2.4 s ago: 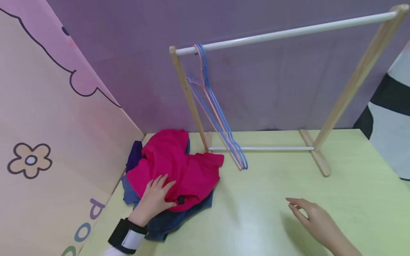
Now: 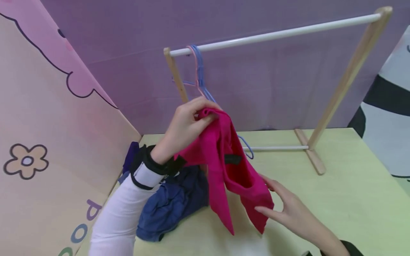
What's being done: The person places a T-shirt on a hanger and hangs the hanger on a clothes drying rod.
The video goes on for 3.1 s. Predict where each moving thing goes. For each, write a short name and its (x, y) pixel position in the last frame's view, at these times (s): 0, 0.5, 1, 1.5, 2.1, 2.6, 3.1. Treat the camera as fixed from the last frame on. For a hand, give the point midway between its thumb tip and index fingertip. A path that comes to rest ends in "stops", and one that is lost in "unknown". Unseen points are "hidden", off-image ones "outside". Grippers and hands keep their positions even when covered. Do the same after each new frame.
magenta T-shirt: (227, 171) (247, 157) (282, 154) (268, 182) (258, 194) (245, 193) (246, 195)
left hand: (219, 113) (214, 119) (210, 125) (213, 156) (216, 170) (215, 167) (214, 172)
right hand: (259, 192) (306, 155) (347, 127) (321, 161) (300, 171) (254, 143) (218, 134)

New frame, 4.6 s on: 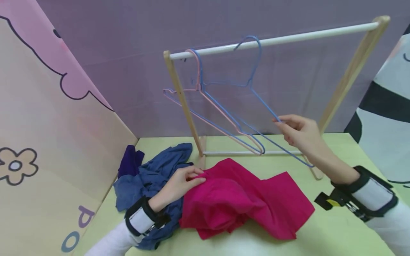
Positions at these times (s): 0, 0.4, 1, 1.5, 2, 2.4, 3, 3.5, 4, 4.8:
blue wire hanger: (252, 108) (274, 131) (302, 165) (310, 172) (302, 177) (304, 178) (280, 180) (270, 185) (253, 181) (225, 179)
left hand: (206, 177) (204, 177) (204, 177) (203, 178) (207, 180) (208, 180) (214, 181) (214, 187) (218, 180) (220, 173)
right hand: (275, 123) (303, 148) (344, 170) (358, 172) (349, 177) (351, 177) (324, 180) (315, 184) (302, 188) (263, 191)

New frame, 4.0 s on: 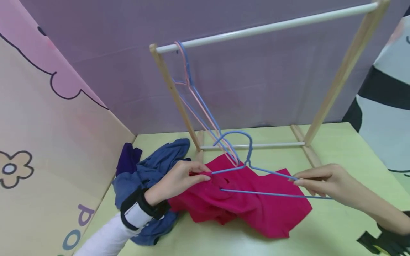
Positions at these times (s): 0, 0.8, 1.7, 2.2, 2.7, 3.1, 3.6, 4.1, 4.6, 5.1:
magenta T-shirt: (242, 199) (234, 199) (233, 199) (230, 202) (232, 197) (234, 192) (234, 192) (235, 193) (239, 197) (239, 196)
blue wire hanger: (249, 176) (220, 176) (214, 175) (214, 177) (207, 162) (200, 155) (197, 159) (205, 159) (217, 163) (215, 162)
left hand: (212, 177) (213, 170) (205, 169) (207, 171) (195, 158) (190, 156) (188, 161) (201, 161) (214, 166) (212, 165)
right hand: (298, 183) (258, 188) (259, 183) (233, 184) (255, 190) (275, 185) (294, 188) (291, 184) (271, 190) (280, 185)

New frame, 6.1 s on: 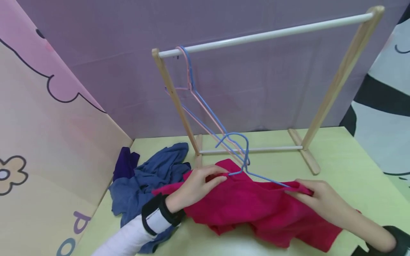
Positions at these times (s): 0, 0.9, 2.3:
magenta T-shirt: (256, 203) (305, 201) (330, 123)
blue wire hanger: (246, 172) (303, 162) (343, 58)
left hand: (229, 177) (223, 179) (211, 183)
right hand: (289, 193) (357, 187) (396, 87)

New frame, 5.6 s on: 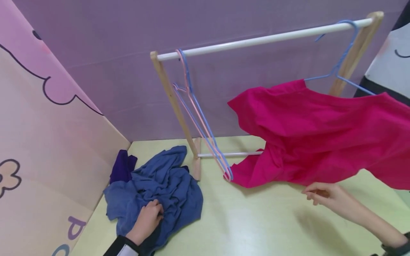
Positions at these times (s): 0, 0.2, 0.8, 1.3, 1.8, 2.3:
slate blue T-shirt: (159, 193) (161, 192) (162, 191) (163, 180) (163, 168) (165, 147)
left hand: (164, 216) (164, 212) (160, 186) (152, 158) (152, 134) (144, 100)

